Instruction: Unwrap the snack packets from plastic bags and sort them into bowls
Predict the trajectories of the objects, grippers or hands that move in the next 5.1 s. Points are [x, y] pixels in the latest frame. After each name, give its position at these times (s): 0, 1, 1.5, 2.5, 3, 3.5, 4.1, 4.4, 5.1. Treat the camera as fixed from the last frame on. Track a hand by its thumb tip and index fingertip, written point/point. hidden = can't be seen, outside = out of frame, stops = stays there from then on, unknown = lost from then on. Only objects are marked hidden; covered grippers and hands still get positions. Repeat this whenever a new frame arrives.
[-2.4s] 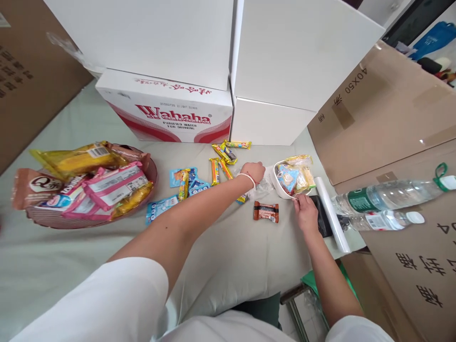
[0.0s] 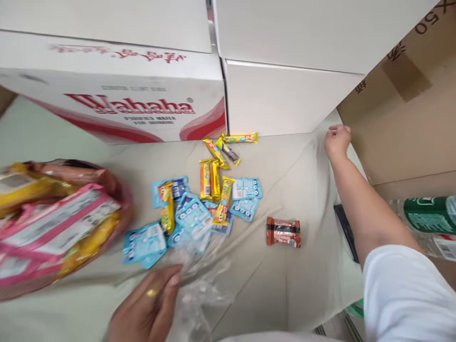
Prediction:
pink translucent bowl: [61, 231] [50, 219] [145, 213] [192, 249] [265, 259] [304, 149] [303, 161] stops
clear plastic wrap sheet: [199, 290] [200, 228] [221, 250] hidden hidden [177, 243] [138, 287] [194, 231] [213, 318]
brown chocolate packet: [284, 232] [284, 232] [284, 232] [284, 232] [284, 232] [284, 232] [284, 233] [270, 212] [267, 207]
left hand: [174, 278]/[187, 261] [80, 278]/[92, 255] [65, 262]/[61, 248] [119, 284]/[139, 268] [203, 240]/[213, 230] [209, 273]/[197, 241] [117, 313]/[100, 283] [194, 262]/[193, 234] unknown
right hand: [328, 128]/[327, 128] [209, 259]/[197, 228] [231, 273]/[213, 260] [209, 291]/[211, 249] [323, 322]/[318, 279] [317, 183]/[312, 177] [292, 245]/[292, 224] [273, 223]/[273, 207] [257, 294]/[251, 285]

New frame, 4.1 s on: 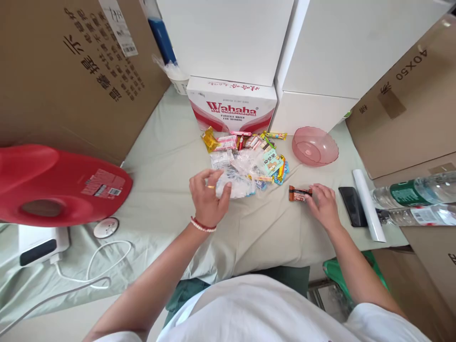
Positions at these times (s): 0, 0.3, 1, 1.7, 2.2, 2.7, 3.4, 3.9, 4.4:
clear plastic wrap sheet: [239, 179] [248, 179] [260, 217] [285, 220] [243, 248] [204, 210] [199, 207] [228, 231] [250, 220]
crumpled plastic wrap wad: hidden [248, 197] [248, 197] [248, 197] [248, 197] [271, 172] [299, 142] [290, 139] [283, 137]
brown chocolate packet: [300, 194] [290, 183] [290, 177] stops
left hand: [232, 185]/[225, 173] [245, 198]/[247, 180] unknown
right hand: [305, 197]/[306, 188] [293, 188]/[293, 180] [286, 207]/[282, 205] [292, 213]/[294, 214] [281, 205]/[279, 198] unknown

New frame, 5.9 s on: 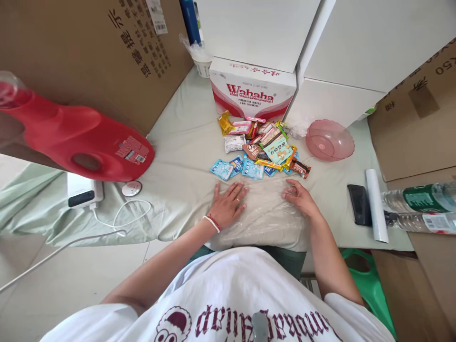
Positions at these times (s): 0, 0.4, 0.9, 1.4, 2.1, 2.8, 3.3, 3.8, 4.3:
green-edged snack bar packet: hidden hidden hidden hidden hidden [275, 179] [251, 216] stops
left hand: [245, 206]/[250, 193] [246, 206]/[246, 187] [242, 201]/[241, 182] [236, 218]/[234, 195] [232, 220]/[235, 200] stops
right hand: [283, 194]/[286, 181] [291, 200]/[290, 190] [297, 253]/[290, 243] [251, 231]/[244, 226] [277, 133]/[270, 130] [281, 182]/[276, 173] [262, 161]/[264, 155] [247, 163]/[243, 156] [256, 143]/[256, 134]

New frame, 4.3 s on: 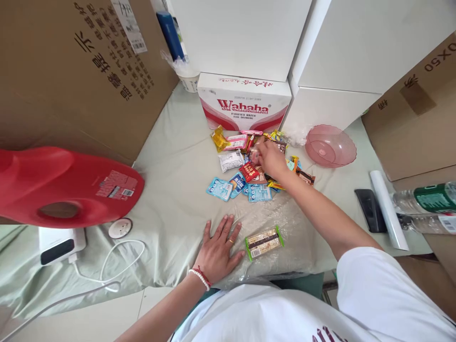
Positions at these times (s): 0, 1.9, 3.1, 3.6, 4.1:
clear plastic wrap sheet: [274, 241] [274, 241] [274, 241] [274, 241] [261, 240]
small red snack packet: [249, 172] hidden [267, 239] [260, 229] [262, 229]
left hand: [242, 250]/[241, 224] [240, 254]/[235, 217] [239, 258]/[238, 215] [240, 258]/[238, 215] [220, 266]/[235, 238]

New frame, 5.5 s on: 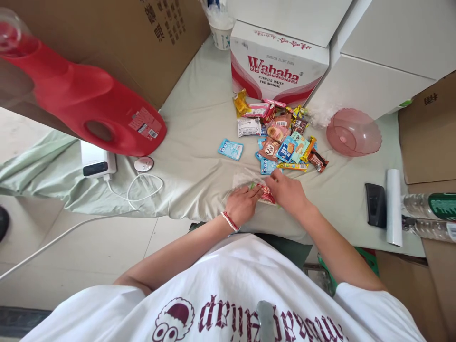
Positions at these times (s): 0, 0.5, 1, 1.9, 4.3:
clear plastic wrap sheet: [260, 191] [263, 194] [271, 189] [272, 188] [340, 128]
green-edged snack bar packet: [265, 194] [262, 194] [269, 188] [274, 189] [340, 126]
left hand: [254, 199]/[263, 192] [227, 182]/[226, 178] [271, 206]/[275, 197] [266, 193]/[272, 187] [213, 198]/[216, 190]
right hand: [268, 185]/[265, 184] [259, 201]/[252, 195] [267, 212]/[257, 204] [289, 192]/[287, 188] [347, 94]/[338, 102]

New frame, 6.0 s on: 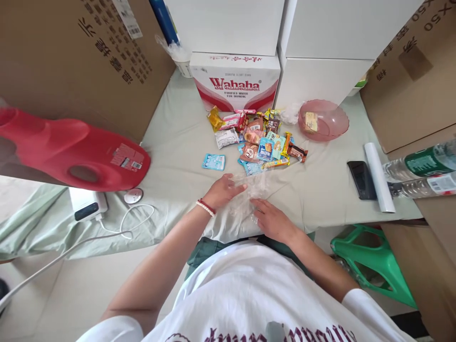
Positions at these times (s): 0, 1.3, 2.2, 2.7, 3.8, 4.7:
clear plastic wrap sheet: [249, 199] [258, 205] [254, 206] stops
mint green snack packet: [276, 144] [276, 144] [275, 146] [247, 194] [257, 197] [257, 197]
small red snack packet: hidden hidden hidden hidden [253, 129] [261, 200]
left hand: [243, 181]/[235, 180] [230, 204]/[234, 190] [235, 200]/[233, 181] stops
right hand: [260, 219]/[253, 220] [282, 173]/[277, 167] [276, 144]/[274, 133] [259, 192]/[254, 196] [253, 127]/[253, 125] [263, 209]/[258, 197]

